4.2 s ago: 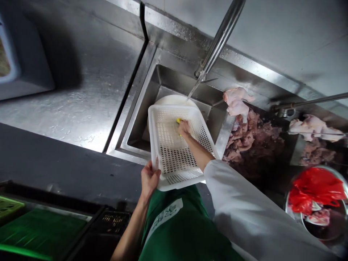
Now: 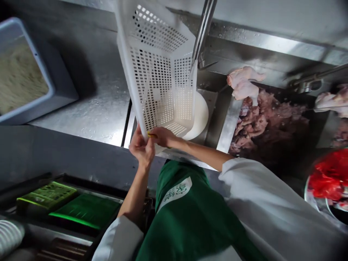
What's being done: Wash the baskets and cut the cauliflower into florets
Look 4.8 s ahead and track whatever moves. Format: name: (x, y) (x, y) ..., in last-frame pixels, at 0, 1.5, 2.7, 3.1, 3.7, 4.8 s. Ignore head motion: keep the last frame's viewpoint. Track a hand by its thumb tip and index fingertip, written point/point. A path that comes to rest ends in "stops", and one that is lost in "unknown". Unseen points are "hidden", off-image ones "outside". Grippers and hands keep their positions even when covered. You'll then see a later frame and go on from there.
white perforated plastic basket: (160, 76) (136, 58) (179, 121) (179, 109) (176, 111) (175, 109)
yellow and green sponge: (152, 135) (237, 62) stops
left hand: (152, 138)/(150, 143) (150, 119)/(149, 125) (156, 140)/(154, 140) (174, 143)/(176, 136) (166, 134)/(169, 135) (170, 136)/(171, 137)
right hand: (152, 138)/(152, 139) (177, 104)/(176, 107) (203, 123)/(203, 121) (203, 117)/(203, 117) (188, 56)/(184, 59) (190, 106)/(192, 103)

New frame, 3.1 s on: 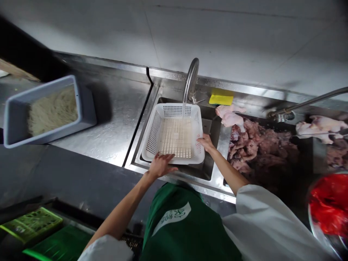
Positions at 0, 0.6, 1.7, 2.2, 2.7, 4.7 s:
white perforated plastic basket: (175, 134) (173, 135) (172, 134) (173, 133) (172, 133) (165, 132)
yellow and green sponge: (221, 99) (221, 99) (221, 99) (221, 99) (221, 99) (184, 128)
left hand: (169, 164)/(172, 158) (164, 156)/(166, 157) (167, 158)/(168, 159) (166, 157)/(167, 159) (165, 153)/(166, 155) (142, 136)/(143, 139)
right hand: (196, 141)/(196, 141) (178, 101)/(176, 101) (187, 131)/(188, 129) (185, 132)/(187, 128) (181, 124)/(182, 125) (187, 132)/(184, 131)

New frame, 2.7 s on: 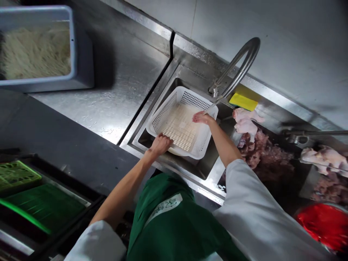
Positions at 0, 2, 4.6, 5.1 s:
white perforated plastic basket: (182, 123) (174, 120) hidden hidden
yellow and green sponge: (243, 102) (200, 123) (209, 131) (199, 150)
left hand: (170, 143)/(169, 145) (148, 117)/(149, 121) unknown
right hand: (193, 115)/(193, 117) (201, 127)/(197, 126) (214, 124)/(209, 124) (194, 136)/(194, 136)

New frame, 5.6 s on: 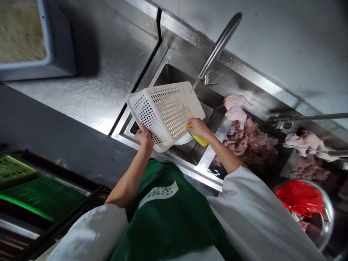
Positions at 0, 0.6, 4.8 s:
right hand: (187, 127)/(186, 126) (187, 124)/(186, 123) outside

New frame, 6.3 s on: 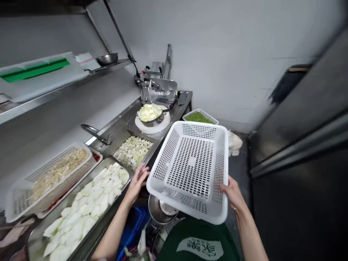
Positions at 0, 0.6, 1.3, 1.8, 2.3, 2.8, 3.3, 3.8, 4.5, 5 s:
white perforated plastic basket: (190, 168) (162, 147) (139, 130) (143, 133) (147, 138) (147, 140) stops
steel pot with handles: (152, 120) (152, 120) (154, 115) (153, 116) (155, 129) (147, 133) (138, 136) (139, 142) (145, 143) (144, 143)
heap of chopped cabbage: (150, 112) (150, 112) (150, 112) (148, 113) (151, 131) (147, 140) (146, 141) (149, 146) stops
right hand: (218, 186)/(213, 173) (171, 112)/(171, 113) (161, 109)/(158, 110) (157, 108)/(154, 110) (145, 120)/(138, 123) (141, 127)/(132, 128) (142, 132)/(131, 132) (149, 138)/(137, 141) (144, 132)/(140, 134) (149, 132)/(149, 131)

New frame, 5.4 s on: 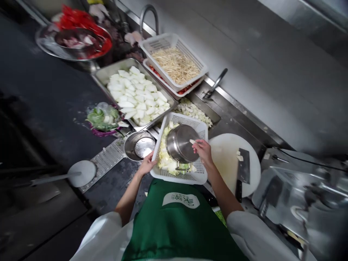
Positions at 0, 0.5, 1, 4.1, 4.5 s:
white perforated plastic basket: (180, 149) (178, 149) (181, 147) (177, 158) (175, 157)
steel pot with handles: (183, 144) (181, 143) (184, 142) (181, 152) (182, 162)
heap of chopped cabbage: (168, 154) (165, 153) (168, 153) (160, 155) (167, 146)
left hand: (157, 162)/(158, 151) (156, 161)/(155, 151) (158, 156)/(157, 147) (149, 154)/(155, 147) (150, 156)/(155, 148)
right hand: (191, 142)/(193, 141) (196, 125)/(194, 123) (219, 152)/(220, 149) (187, 128)/(187, 126) (200, 148)/(199, 148)

